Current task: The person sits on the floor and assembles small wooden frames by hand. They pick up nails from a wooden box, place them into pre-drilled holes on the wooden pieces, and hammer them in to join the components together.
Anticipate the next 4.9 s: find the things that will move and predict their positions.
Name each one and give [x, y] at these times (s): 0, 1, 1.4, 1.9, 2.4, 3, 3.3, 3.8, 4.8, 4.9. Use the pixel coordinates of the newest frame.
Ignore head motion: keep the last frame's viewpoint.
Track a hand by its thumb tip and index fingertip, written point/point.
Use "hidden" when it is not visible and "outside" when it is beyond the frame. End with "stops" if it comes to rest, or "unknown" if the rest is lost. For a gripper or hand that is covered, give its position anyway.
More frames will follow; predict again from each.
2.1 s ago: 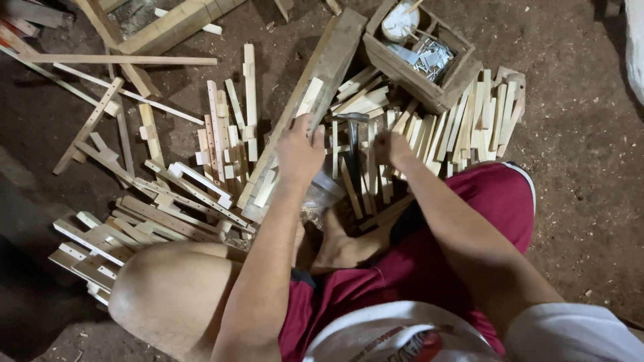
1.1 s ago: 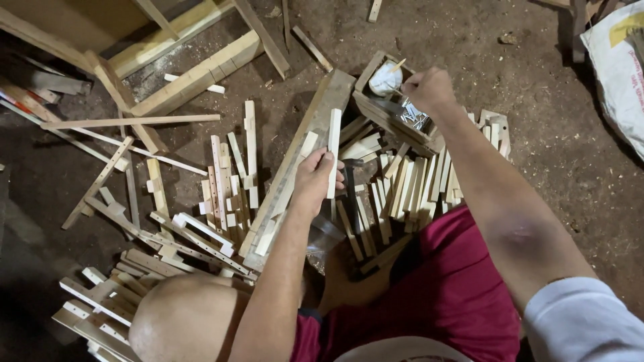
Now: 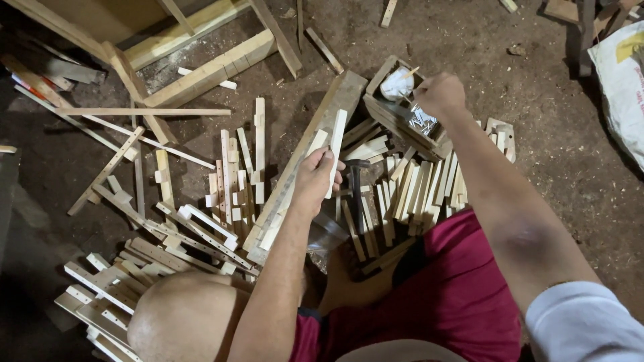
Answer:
plain pale wooden strip: [335, 153] [346, 154] [330, 145] [330, 145] [326, 146] [305, 165] [305, 163] [310, 163] stops
thin glue applicator stick: [419, 93] [382, 111] [353, 189] [349, 186] [350, 193] [399, 98] [408, 96] stops
left hand: [328, 153]/[332, 149] [337, 161]/[346, 154] [325, 150]/[330, 140] [323, 153]/[329, 141] [322, 153]/[328, 142] [305, 171]/[302, 165] [298, 188]/[292, 184] [305, 177]/[299, 175] [317, 168]/[305, 161] [314, 172]/[304, 163]
right hand: [425, 94]/[420, 96] [391, 125]/[386, 125] [359, 193]/[353, 184] [358, 202]/[355, 191] [354, 201]/[352, 191] [393, 102]/[391, 95] [355, 165]/[353, 161] [418, 128]/[417, 122] [436, 123]/[435, 128] [438, 120]/[432, 122]

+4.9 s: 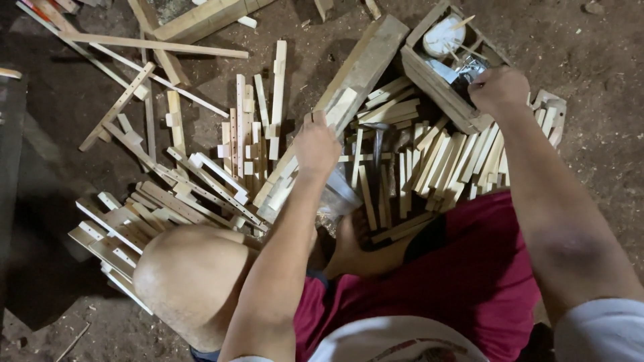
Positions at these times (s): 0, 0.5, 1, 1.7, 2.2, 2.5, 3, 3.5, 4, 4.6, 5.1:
right hand: [480, 85]/[472, 88] [491, 79]/[477, 75] [475, 81]/[485, 67] [483, 73]/[476, 71] [466, 77]/[475, 70] [460, 83]/[483, 87] [477, 69]/[482, 69] [467, 78]/[469, 77] [474, 74]/[472, 72] [344, 125]/[342, 122] [359, 155]/[380, 147]

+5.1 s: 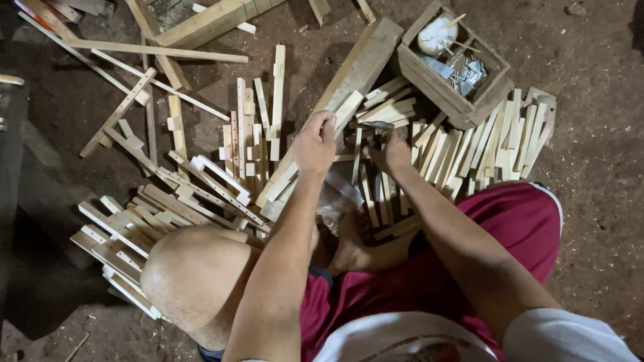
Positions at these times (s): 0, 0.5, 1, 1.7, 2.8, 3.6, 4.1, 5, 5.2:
plain pale wooden strip: [335, 121] [332, 118] [338, 117] [334, 121] [346, 86] [341, 97] [349, 88] stops
wooden strip with spacer blocks: [309, 150] [306, 148] [309, 147] [306, 150] [313, 129] [312, 136] [315, 132] stops
claw hammer: [380, 149] [386, 141] [377, 133] [356, 130] [377, 94] [391, 92] [400, 112] [393, 142] [393, 142]
left hand: [336, 118]/[337, 115] [335, 117]/[335, 112] [338, 124]/[339, 116] [337, 126]/[338, 118] [354, 97]/[345, 88] [351, 97]/[346, 88] [351, 100]/[344, 84] [352, 104]/[344, 97] [353, 102]/[343, 96]
right hand: [361, 152]/[381, 143] [378, 148]/[379, 159] [372, 146]/[371, 147] [364, 150]/[361, 120] [383, 115]/[379, 119] [392, 114]/[382, 115] [402, 126]/[393, 139] [457, 89]/[469, 81] [465, 84]/[467, 84]

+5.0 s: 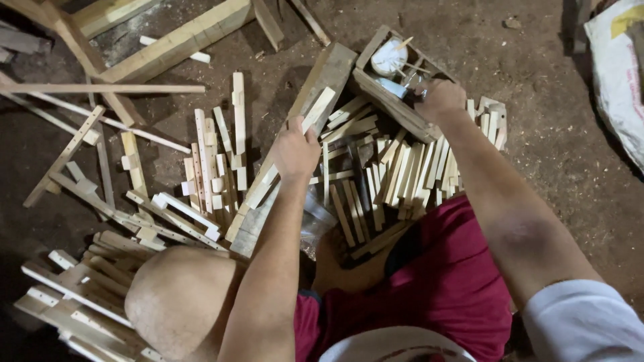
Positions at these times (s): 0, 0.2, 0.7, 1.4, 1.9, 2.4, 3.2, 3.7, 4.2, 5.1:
right hand: [413, 106]/[423, 98] [419, 101]/[421, 101] [420, 105]/[420, 97] [416, 96]/[422, 88] [409, 104]/[411, 99] [423, 103]/[439, 102] [424, 89]/[425, 90] [434, 92]/[433, 87] [429, 92]/[427, 87] [418, 96]/[416, 98]

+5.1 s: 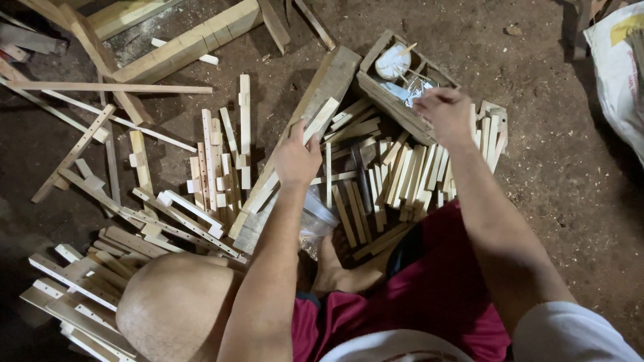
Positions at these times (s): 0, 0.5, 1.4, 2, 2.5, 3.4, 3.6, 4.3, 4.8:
plain pale wooden strip: [311, 130] [313, 129] [314, 131] [315, 131] [314, 131] [316, 130] [315, 127] [281, 129] [258, 160]
wooden strip with spacer blocks: [283, 168] [284, 169] [285, 170] [286, 169] [286, 169] [288, 167] [286, 167] [290, 157] [275, 161]
claw hammer: [359, 168] [359, 168] [364, 148] [342, 145] [333, 146] [332, 142] [345, 138] [356, 154] [355, 167]
small metal nail: [416, 105] [321, 135] [312, 131] [311, 131] [312, 134] hidden hidden hidden hidden
left hand: [317, 135]/[306, 123] [321, 135]/[319, 132] [311, 132]/[314, 126] [315, 137]/[318, 131] [316, 137]/[316, 135] [319, 142]/[310, 137] [320, 138]/[313, 128] [290, 135]/[276, 136] [268, 145]/[227, 153]
right hand: [422, 99]/[419, 100] [328, 136]/[323, 135] [361, 160]/[364, 166] [357, 165]/[353, 141] [352, 168]/[348, 144] [344, 162]/[338, 139] [350, 163]/[350, 143] [361, 159]/[361, 155] [338, 159]/[336, 160]

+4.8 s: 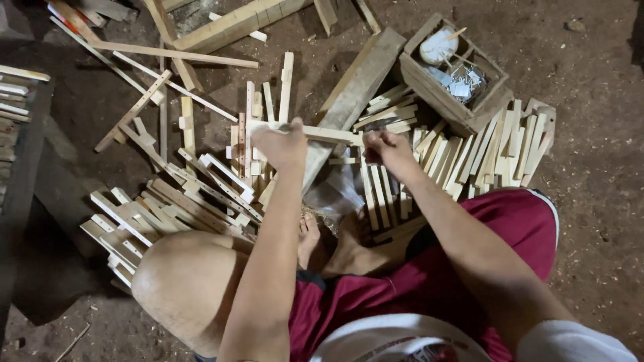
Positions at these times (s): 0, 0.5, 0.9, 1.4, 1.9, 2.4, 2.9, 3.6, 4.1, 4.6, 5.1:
plain pale wooden strip: [292, 131] [293, 160] stops
wooden strip with spacer blocks: [308, 133] [316, 142] [314, 146] stops
claw hammer: [377, 159] [377, 159] [377, 159] [377, 159] [377, 159] [388, 151] [387, 138] [371, 120] [362, 123] [359, 121] [370, 116]
small metal nail: hidden hidden hidden [470, 74] [392, 104] [336, 116] [336, 115] [341, 110] hidden hidden hidden
left hand: [302, 117]/[264, 121] [340, 130]/[334, 121] [340, 128]/[334, 123] [340, 123]/[333, 114] [344, 122]/[336, 109] [340, 118]/[340, 115] [338, 117]/[338, 113] [343, 117]/[342, 115] [343, 128]/[333, 123] stops
right hand: [368, 137]/[366, 138] [447, 84]/[447, 92] [471, 71]/[471, 65] [480, 74]/[485, 62] [400, 103]/[397, 99] [375, 127]/[379, 122] [381, 153]/[385, 157] [374, 145]/[369, 151] [369, 145]/[369, 155] [364, 145]/[371, 155] [370, 138]/[373, 149]

